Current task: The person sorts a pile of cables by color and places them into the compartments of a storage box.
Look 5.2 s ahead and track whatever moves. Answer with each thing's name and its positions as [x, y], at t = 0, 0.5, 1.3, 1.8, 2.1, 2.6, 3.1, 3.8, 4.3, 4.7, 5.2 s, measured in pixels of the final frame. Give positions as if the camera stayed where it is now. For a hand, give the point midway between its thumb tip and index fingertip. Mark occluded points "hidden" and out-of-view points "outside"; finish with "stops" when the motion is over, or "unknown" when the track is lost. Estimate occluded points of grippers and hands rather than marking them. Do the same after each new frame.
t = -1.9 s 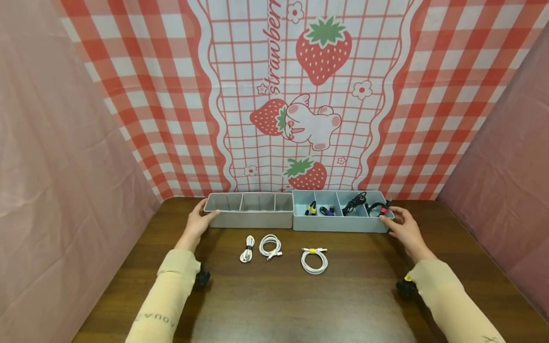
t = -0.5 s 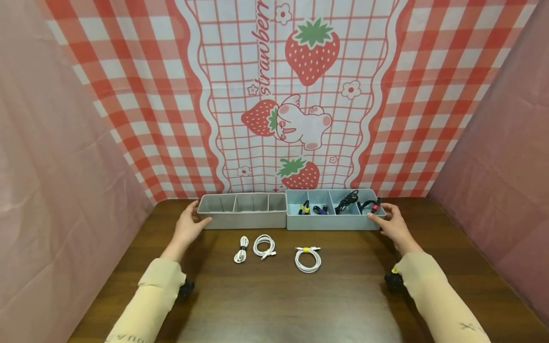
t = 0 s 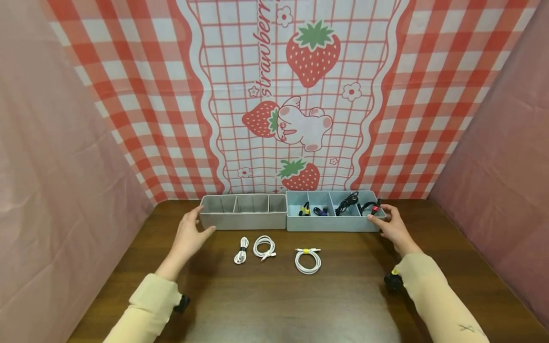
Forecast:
white cable bundle with black strap: [242, 251] [242, 251] [242, 251] [242, 251] [242, 249] [242, 250] [239, 250] [237, 246] [237, 244] [237, 242] [238, 235]
left hand: [214, 215] [237, 230] [249, 248] [248, 255] [247, 257] [243, 257] [241, 255] [240, 247] [239, 242] [240, 239] [241, 231]

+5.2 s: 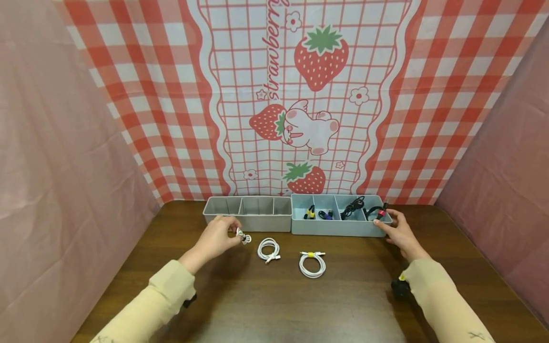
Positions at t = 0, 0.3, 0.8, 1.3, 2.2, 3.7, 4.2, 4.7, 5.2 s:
white cable bundle with black strap: [244, 236] [245, 230] [247, 218] [250, 210] [258, 203] [278, 205] [278, 206] stops
left hand: [246, 233] [247, 227] [250, 215] [253, 207] [262, 199] [280, 201] stops

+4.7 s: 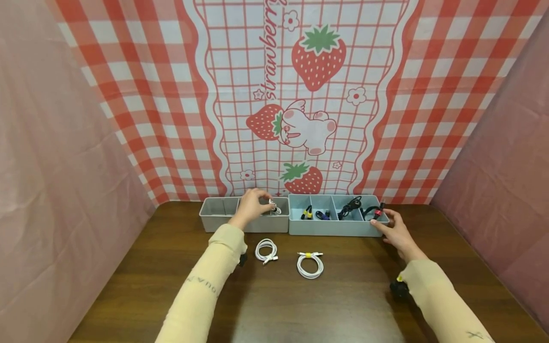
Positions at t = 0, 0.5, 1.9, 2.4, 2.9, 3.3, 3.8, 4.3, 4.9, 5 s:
left hand: [279, 202] [280, 203] [282, 202] [283, 195] [283, 191] [284, 194] [281, 201] [276, 211] [273, 228] [273, 231]

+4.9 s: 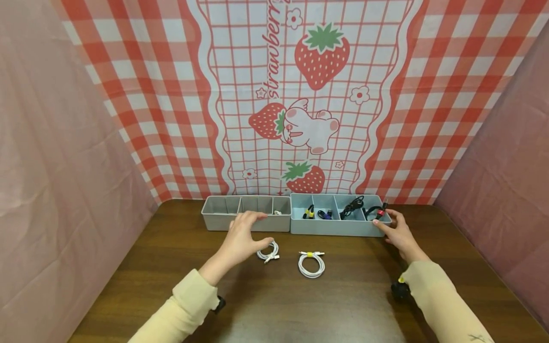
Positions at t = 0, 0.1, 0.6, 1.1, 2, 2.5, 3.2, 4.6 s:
left hand: [275, 227] [274, 230] [271, 241] [271, 247] [273, 251] [273, 252] [271, 253] [267, 249]

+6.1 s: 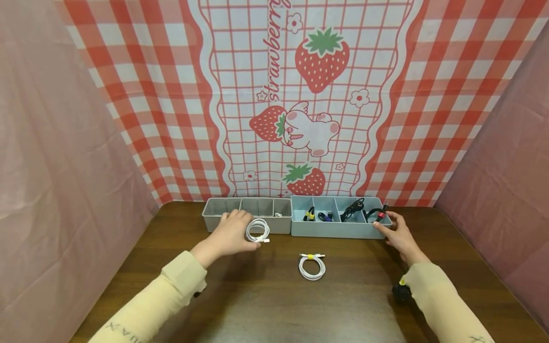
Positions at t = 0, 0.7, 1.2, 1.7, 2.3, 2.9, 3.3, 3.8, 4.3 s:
plain white coiled cable: [257, 231] [257, 218] [258, 209] [259, 205] [256, 201] stops
left hand: [263, 233] [262, 221] [263, 212] [264, 207] [261, 203] stops

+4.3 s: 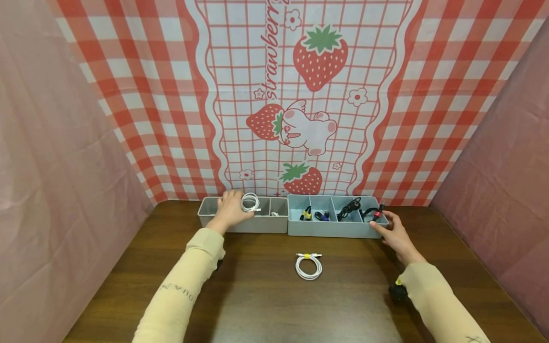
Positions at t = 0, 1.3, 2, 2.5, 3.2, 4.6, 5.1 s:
left hand: [255, 204] [252, 204] [256, 202] [260, 204] [272, 213] [300, 245] [304, 252]

